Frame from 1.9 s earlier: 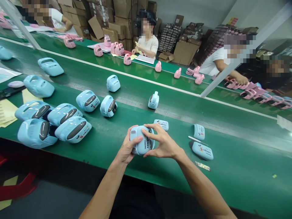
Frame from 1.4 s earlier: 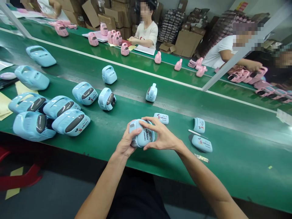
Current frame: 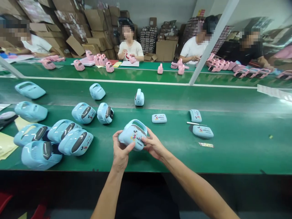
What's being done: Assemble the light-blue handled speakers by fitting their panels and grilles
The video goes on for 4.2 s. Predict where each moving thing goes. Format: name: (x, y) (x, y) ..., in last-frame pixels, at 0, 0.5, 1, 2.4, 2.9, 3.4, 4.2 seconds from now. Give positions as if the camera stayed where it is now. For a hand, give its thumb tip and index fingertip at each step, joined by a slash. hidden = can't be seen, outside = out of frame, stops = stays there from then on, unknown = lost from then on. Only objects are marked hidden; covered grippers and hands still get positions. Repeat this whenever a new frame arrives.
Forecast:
light-blue handled speaker: (134, 135) (107, 176) (121, 149) (121, 123) (120, 97) (146, 86) (128, 85)
left hand: (135, 141)/(123, 131) (115, 159)/(112, 144) (110, 149)/(115, 140) (118, 120)/(126, 125) (117, 122)/(120, 123) (119, 126)/(119, 125) (95, 117)/(95, 118)
right hand: (140, 138)/(140, 125) (130, 166)/(138, 131) (123, 160)/(137, 126) (137, 119)/(134, 125) (144, 108)/(143, 113) (156, 95)/(156, 95) (158, 126)/(158, 116)

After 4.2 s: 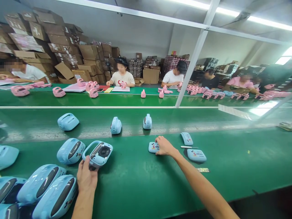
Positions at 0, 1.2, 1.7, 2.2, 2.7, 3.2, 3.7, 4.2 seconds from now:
light-blue handled speaker: (98, 154) (113, 167) (118, 165) (125, 169) (126, 173) stops
light-blue Mickey grille panel: (155, 147) (154, 148) (145, 155) (128, 165) (128, 174) (129, 174) (129, 175) (122, 176)
left hand: (90, 155)/(89, 155) (93, 172)/(105, 158) (112, 167)/(109, 159) (124, 166)/(118, 158) (120, 169)/(119, 159) (122, 170)/(122, 161) (123, 168)/(124, 163) (116, 172)/(122, 162)
right hand: (157, 155)/(156, 144) (158, 155)/(156, 146) (147, 153)/(143, 156) (123, 174)/(127, 156) (126, 197)/(122, 163) (127, 201)/(121, 166) (126, 201)/(121, 165) (133, 169)/(129, 160)

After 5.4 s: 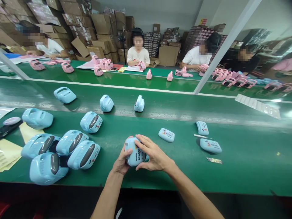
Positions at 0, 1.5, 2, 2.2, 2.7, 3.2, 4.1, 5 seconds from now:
light-blue Mickey grille panel: (137, 153) (134, 150) (140, 152) (140, 153) (140, 155) (143, 156) (143, 154) (141, 158)
left hand: (132, 148)/(131, 136) (128, 145)/(134, 139) (135, 145)/(136, 141) (136, 147)/(134, 139) (138, 150)/(132, 141) (139, 150)/(135, 142) (141, 149)/(135, 140) (135, 162)/(129, 140)
right hand: (135, 174)/(132, 141) (147, 148)/(143, 136) (139, 174)/(136, 141) (138, 174)/(135, 140) (142, 176)/(134, 143) (141, 180)/(134, 144) (140, 177)/(135, 141) (148, 145)/(147, 129)

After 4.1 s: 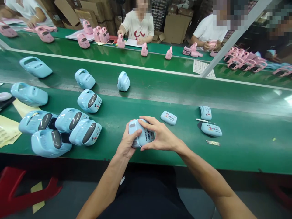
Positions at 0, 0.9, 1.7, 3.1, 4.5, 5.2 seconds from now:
light-blue handled speaker: (141, 133) (138, 129) (144, 129) (149, 125) (145, 119) (143, 118)
light-blue Mickey grille panel: (144, 134) (142, 138) (143, 139) (142, 138) (142, 129) (145, 126)
left hand: (142, 129)/(135, 121) (136, 141)/(130, 120) (138, 128)/(132, 121) (141, 129)/(135, 119) (131, 111)/(137, 117) (128, 110)/(132, 113)
right hand: (141, 155)/(136, 121) (150, 125)/(149, 110) (145, 127)/(147, 115) (148, 137)/(147, 116) (152, 121)/(146, 115) (150, 108)/(141, 113)

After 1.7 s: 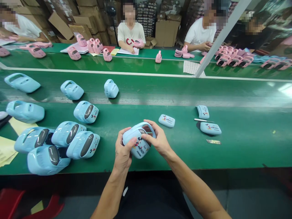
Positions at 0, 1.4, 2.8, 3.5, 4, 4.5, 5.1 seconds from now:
light-blue handled speaker: (139, 139) (144, 134) (141, 126) (140, 124) (146, 126) (154, 100) (158, 88)
light-blue Mickey grille panel: (142, 147) (141, 146) (141, 135) (143, 132) (145, 130) (154, 104) hidden
left hand: (136, 136)/(129, 129) (138, 137)/(133, 127) (128, 119)/(136, 124) (125, 118)/(130, 119) (138, 133)/(134, 117) (126, 137)/(125, 132) unknown
right hand: (143, 134)/(144, 122) (146, 145)/(144, 122) (149, 126)/(144, 120) (147, 114)/(139, 119) (153, 110)/(150, 118) (161, 96)/(161, 99) (168, 92)/(172, 89)

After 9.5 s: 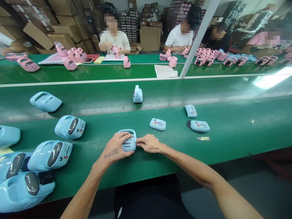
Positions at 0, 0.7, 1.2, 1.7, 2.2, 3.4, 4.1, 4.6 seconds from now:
light-blue handled speaker: (127, 141) (127, 140) (128, 140) (128, 141) (127, 144) (128, 146) (129, 146) (124, 148)
thin white pry tool: (137, 144) (139, 141) (139, 143) (138, 145) (138, 146) hidden hidden (158, 137)
left hand: (132, 151)/(134, 138) (132, 150)/(134, 137) (131, 151)/(134, 138) (131, 151)/(135, 138) (129, 139)/(135, 135) (134, 148)/(135, 136) (135, 149)/(137, 136) (126, 160)/(114, 139)
right hand: (138, 145)/(136, 148) (141, 142)/(139, 144) (137, 144)/(135, 145) (137, 144)/(135, 147) (141, 148)/(135, 149) (138, 142)/(137, 145) (141, 143)/(139, 146) (128, 149)/(128, 131)

